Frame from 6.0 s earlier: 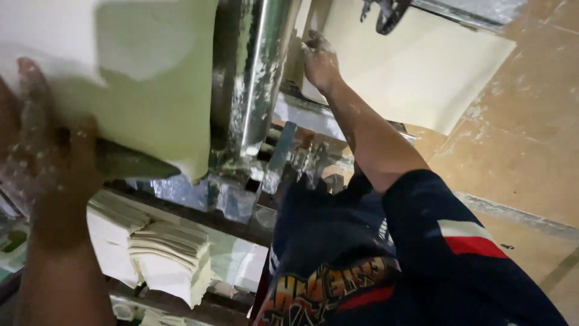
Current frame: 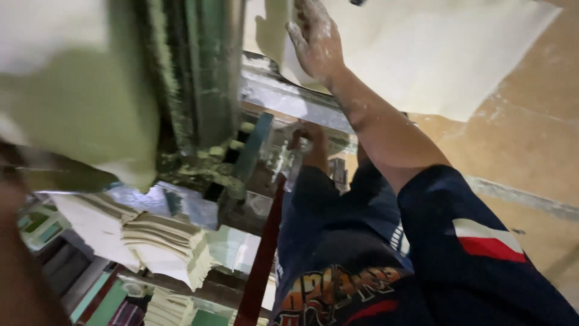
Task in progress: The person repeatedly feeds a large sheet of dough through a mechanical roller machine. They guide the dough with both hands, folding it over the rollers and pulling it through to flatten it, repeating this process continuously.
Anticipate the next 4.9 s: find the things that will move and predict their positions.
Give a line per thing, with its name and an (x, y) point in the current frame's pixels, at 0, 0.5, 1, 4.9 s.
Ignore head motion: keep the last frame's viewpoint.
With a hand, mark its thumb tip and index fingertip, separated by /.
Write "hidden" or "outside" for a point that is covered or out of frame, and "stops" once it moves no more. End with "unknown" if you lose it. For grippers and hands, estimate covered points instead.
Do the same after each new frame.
large pale dough sheet: (81, 91) (63, 77) (62, 81) (75, 54)
right hand: (290, 25)/(297, 0) (271, 13)/outside (273, 9)/outside (368, 95)/(391, 58)

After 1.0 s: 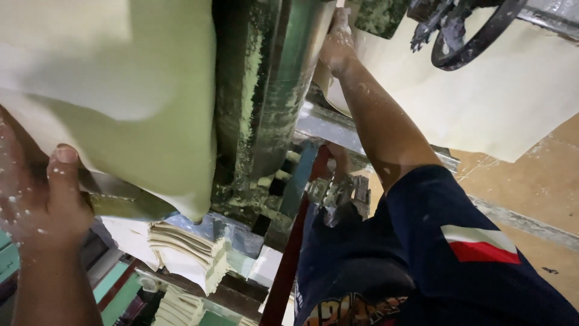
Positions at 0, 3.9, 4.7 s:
large pale dough sheet: (118, 100) (133, 76) outside
left hand: (64, 155)/(7, 131) (78, 109)/(74, 96) outside
right hand: (318, 33)/(332, 10) (412, 129)/(441, 94) unknown

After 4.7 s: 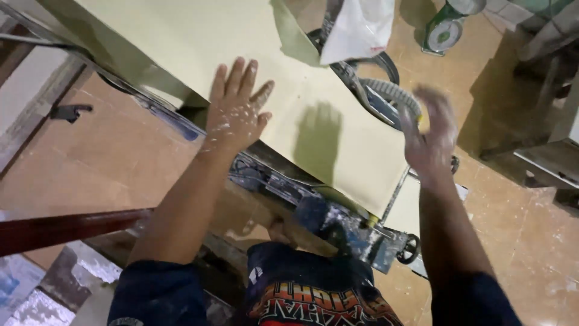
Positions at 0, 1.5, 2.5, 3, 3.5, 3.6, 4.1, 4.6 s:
large pale dough sheet: (271, 81) (255, 95) (243, 66) (209, 75) (256, 89) (230, 88) (313, 131) (349, 156)
left hand: (274, 116)/(274, 81) (219, 198)/(215, 177) (198, 194)/(191, 170) (200, 183)/(199, 162) (192, 196)/(188, 171) (195, 191)/(193, 175) (340, 198)/(339, 176) (384, 177)/(379, 161)
right hand: (405, 110)/(417, 92) (343, 70)/(348, 78) (169, 47)/(188, 6) (280, 138)/(301, 106) (155, 28)/(187, 10) (222, 87)/(244, 66) (383, 177)/(401, 146) (407, 191)/(404, 187)

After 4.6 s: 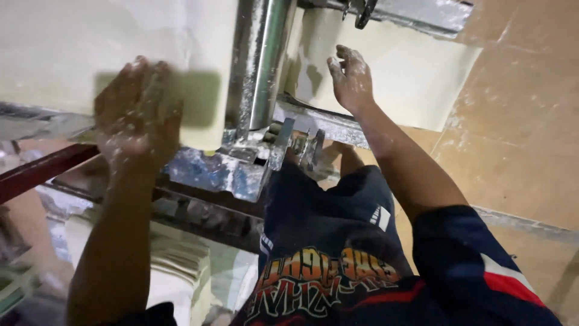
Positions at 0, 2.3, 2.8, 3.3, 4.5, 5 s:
large pale dough sheet: (136, 59) (325, 86) (342, 84) (168, 71) outside outside
right hand: (331, 58)/(338, 47) (413, 70)/(424, 55) (351, 86)/(375, 58) (415, 104)/(450, 94) unknown

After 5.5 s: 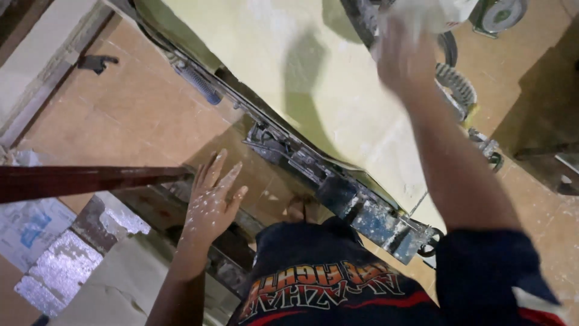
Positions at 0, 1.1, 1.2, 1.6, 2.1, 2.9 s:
large pale dough sheet: (317, 86) (283, 64) (280, 62) (268, 61) (316, 74) (350, 120)
left hand: (243, 188)/(240, 166) (213, 160)/(211, 131) (214, 153)/(213, 126) (219, 145)/(218, 120) (230, 148)/(232, 120) (395, 175)/(395, 157)

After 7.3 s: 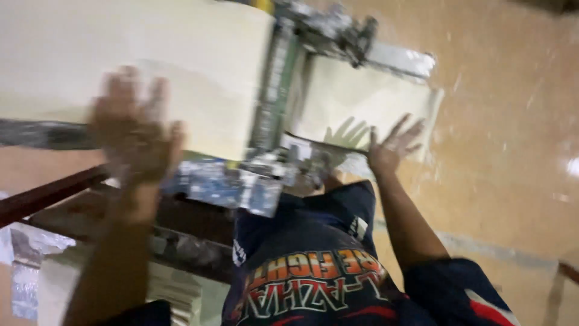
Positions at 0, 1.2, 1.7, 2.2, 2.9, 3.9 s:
large pale dough sheet: (154, 72) outside outside outside outside outside
left hand: (157, 104)/(155, 79) outside outside outside outside outside
right hand: (371, 127)/(408, 115) outside unknown

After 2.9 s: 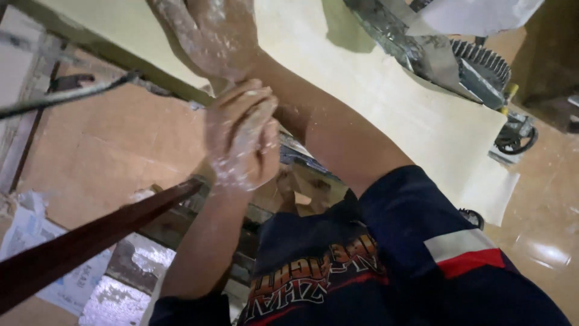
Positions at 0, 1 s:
large pale dough sheet: (312, 77) (300, 61)
left hand: (272, 117)/(270, 101) (218, 120)/(220, 98)
right hand: (195, 18)/outside outside

